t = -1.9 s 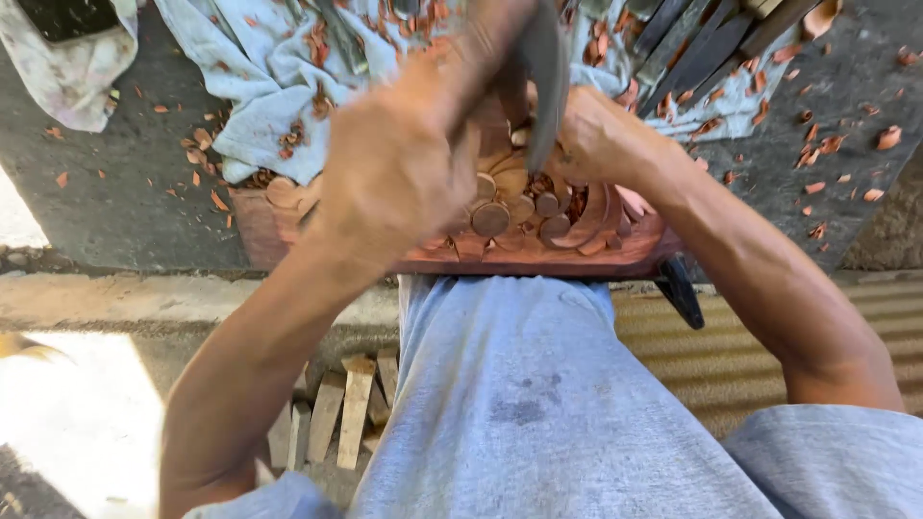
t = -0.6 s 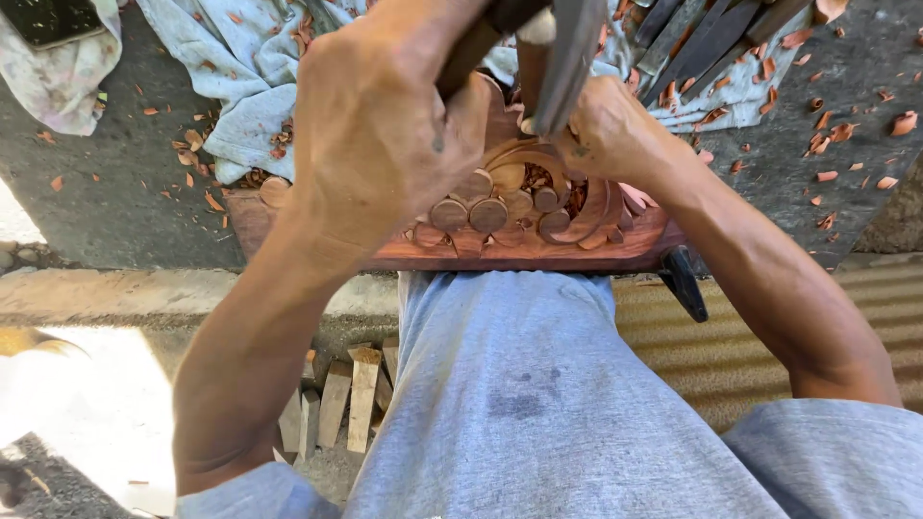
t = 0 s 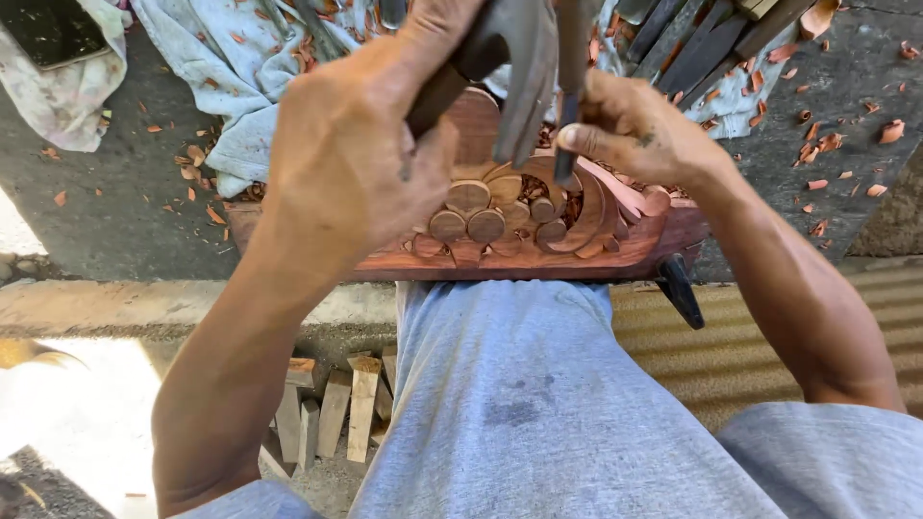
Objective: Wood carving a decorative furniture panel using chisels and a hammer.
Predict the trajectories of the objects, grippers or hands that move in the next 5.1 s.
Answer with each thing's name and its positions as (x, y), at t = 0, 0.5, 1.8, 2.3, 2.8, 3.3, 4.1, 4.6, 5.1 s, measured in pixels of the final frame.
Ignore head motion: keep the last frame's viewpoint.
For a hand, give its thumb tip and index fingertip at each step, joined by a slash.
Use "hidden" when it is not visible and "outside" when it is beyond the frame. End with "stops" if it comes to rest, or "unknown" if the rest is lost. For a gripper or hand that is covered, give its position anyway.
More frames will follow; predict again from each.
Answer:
claw hammer: (498, 50) (513, 43) (575, 38) (522, 41) (535, 23) (514, 58) (390, 243) (383, 249) (393, 238)
dark-handled narrow gouge: (570, 87) hidden (527, 92) (601, 65) (524, 77) (497, 26) outside outside outside
left hand: (439, 125)/outside (446, 115)/outside (495, 80)/(557, 12) (466, 108)/outside (485, 75)/outside (480, 112)/outside (394, 273)/(398, 223) (390, 276)/(391, 229) (393, 270)/(402, 224)
right hand: (556, 145)/(551, 128) (546, 133)/(533, 110) (527, 136)/(524, 104) (567, 112)/(568, 110) (521, 137)/(522, 122) (525, 140)/(525, 128) (434, 4)/(470, 17) outside (569, 83)/(575, 62)

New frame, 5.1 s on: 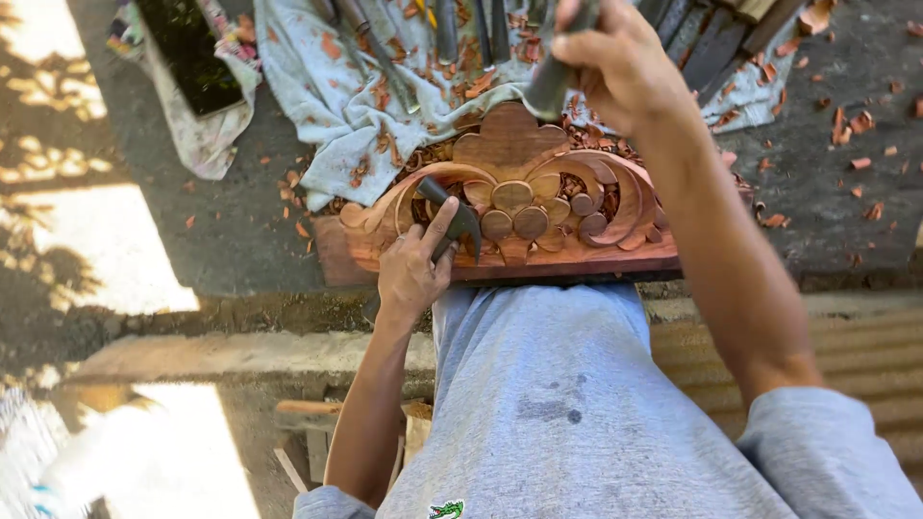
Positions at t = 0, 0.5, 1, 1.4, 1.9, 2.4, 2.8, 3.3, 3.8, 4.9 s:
claw hammer: (450, 219) (311, 180) (261, 55) (279, 54) (311, 28) outside (569, 180) (586, 97) (551, 39) (288, 205)
wide gouge with worn wooden handle: (565, 50) (681, 146) (570, 166) (506, 125) (568, 182) (599, 224) (611, 221) (624, 218) (635, 216) (460, 7)
left hand: (453, 252)/(456, 201) (344, 220)/(333, 138) (294, 139)/(294, 35) (306, 137)/(317, 41) (339, 126)/(357, 29) (392, 114)/outside (589, 191)/(642, 190) (625, 101)/(690, 101) (589, 68)/(654, 57) (308, 244)/(318, 185)
right hand: (565, 53)/(566, 39) (630, 133)/(645, 137) (548, 145)/(553, 148) (470, 146)/(475, 149) (550, 157)/(561, 161) (549, 165)/(558, 166) (543, 170)/(555, 170) (517, 203)/(531, 198) (519, 188)/(535, 182) (453, 44)/(467, 37)

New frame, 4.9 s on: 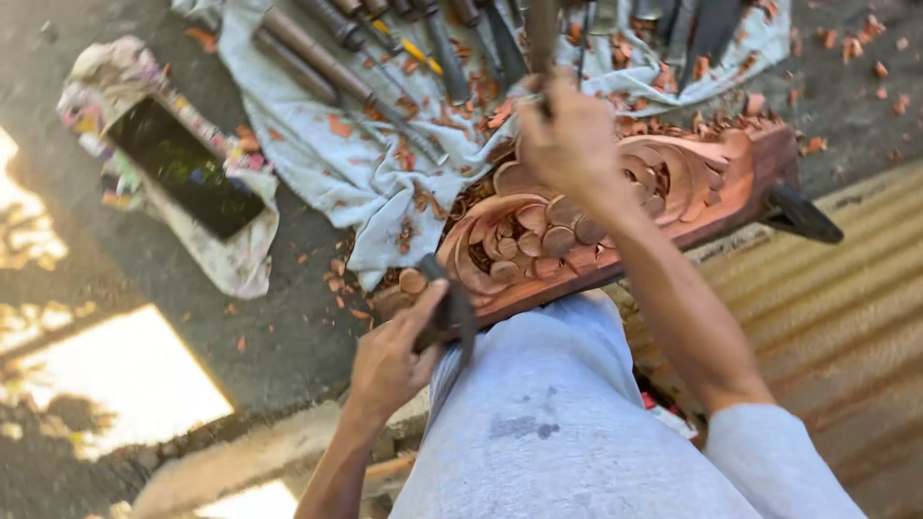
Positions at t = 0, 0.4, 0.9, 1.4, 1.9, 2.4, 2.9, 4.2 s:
claw hammer: (444, 317) (333, 357) (327, 343) (355, 334) stops
wide gouge with worn wooden handle: (541, 58) (416, 71) (432, 101) stops
left hand: (434, 339)/(438, 279) (346, 364)/(312, 330) (327, 334)/(319, 316) (437, 328)/(443, 311) (489, 335)/(496, 316) (498, 334)/(503, 315) (473, 346)/(480, 326) (666, 214)/(630, 168)
right hand: (532, 94)/(541, 83) (428, 122)/(444, 91) (635, 345)/(638, 340) (635, 391)/(628, 388) (603, 433)/(560, 383) (579, 417)/(554, 388) (624, 390)/(611, 369) (683, 309)/(680, 298)

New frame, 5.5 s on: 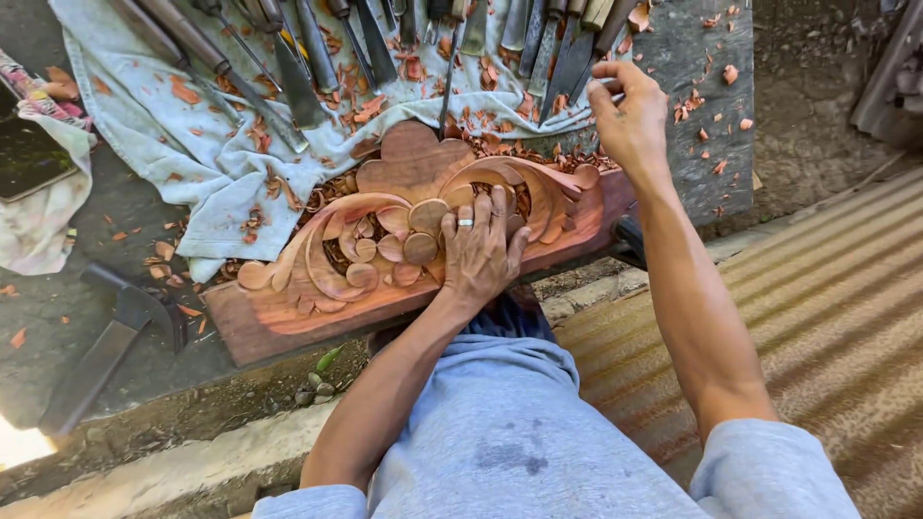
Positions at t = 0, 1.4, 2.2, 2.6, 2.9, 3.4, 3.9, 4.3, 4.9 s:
brown-handled curved gouge: hidden hidden hidden (474, 53) (521, 139) (504, 198) (503, 194) stops
left hand: (525, 230)/(493, 186) (519, 209)/(487, 174) (503, 206)/(474, 173) (499, 195)/(470, 169) (437, 229)/(426, 209) (551, 243)/(533, 231) (546, 239)/(537, 230) (543, 235)/(536, 230) (542, 228)/(540, 229)
right hand: (593, 87)/(594, 76) outside unknown

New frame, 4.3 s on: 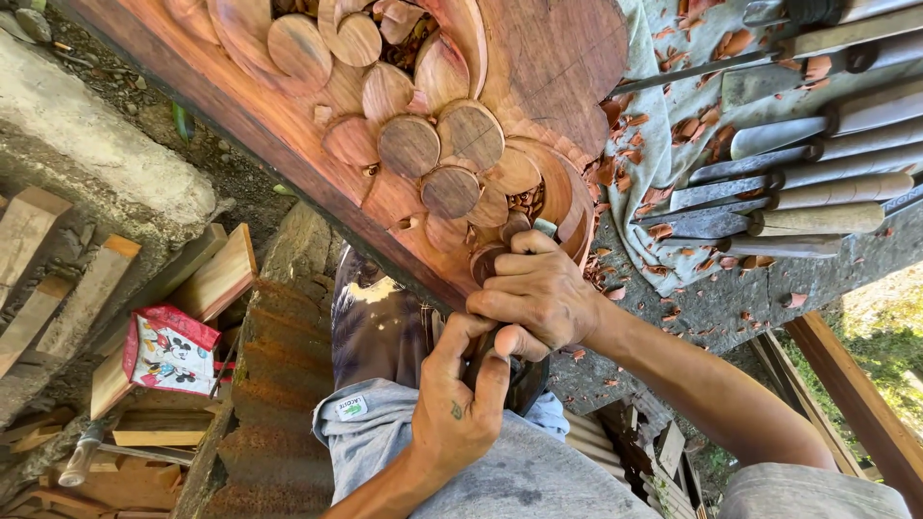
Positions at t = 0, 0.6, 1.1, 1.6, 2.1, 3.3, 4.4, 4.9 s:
brown-handled curved gouge: (531, 257) (526, 249) (526, 245) (529, 242) (529, 239) (530, 230) (528, 235) (523, 210)
left hand: (499, 351)/(500, 334) (505, 339)/(502, 335) (497, 330)/(501, 315) (505, 334)/(506, 315) (509, 328)/(507, 316) (518, 323)/(518, 304) (504, 322)/(508, 312) (504, 300)/(511, 297)
right hand: (492, 354)/(479, 305) (490, 339)/(484, 304) (488, 330)/(478, 295) (489, 353)/(471, 294) (489, 330)/(482, 298) (491, 331)/(489, 297) (487, 330)/(481, 300) (491, 306)/(481, 280)

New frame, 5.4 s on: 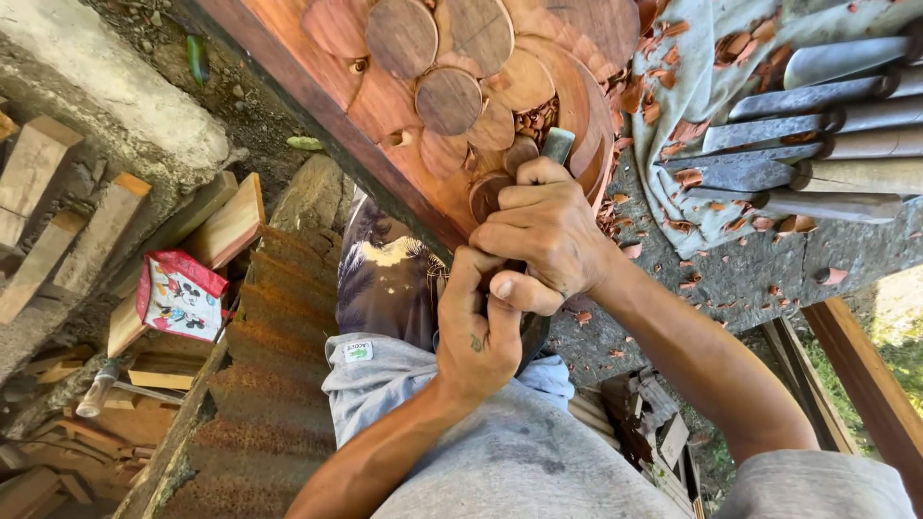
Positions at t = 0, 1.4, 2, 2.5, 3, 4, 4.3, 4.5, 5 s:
brown-handled curved gouge: (542, 182) (668, 391) (678, 418) (896, 72) hidden hidden hidden hidden hidden
left hand: (510, 275)/(517, 268) (654, 178)/(663, 104) (624, 238)/(652, 184) outside outside outside outside outside outside
right hand: (494, 287)/(490, 248) (708, 376)/(648, 345) (749, 420)/(669, 371) (857, 50)/(900, 49) (765, 194)/(786, 192) (541, 300)/(582, 322) (545, 294)/(589, 317) (556, 304)/(604, 331) (555, 327)/(596, 351)

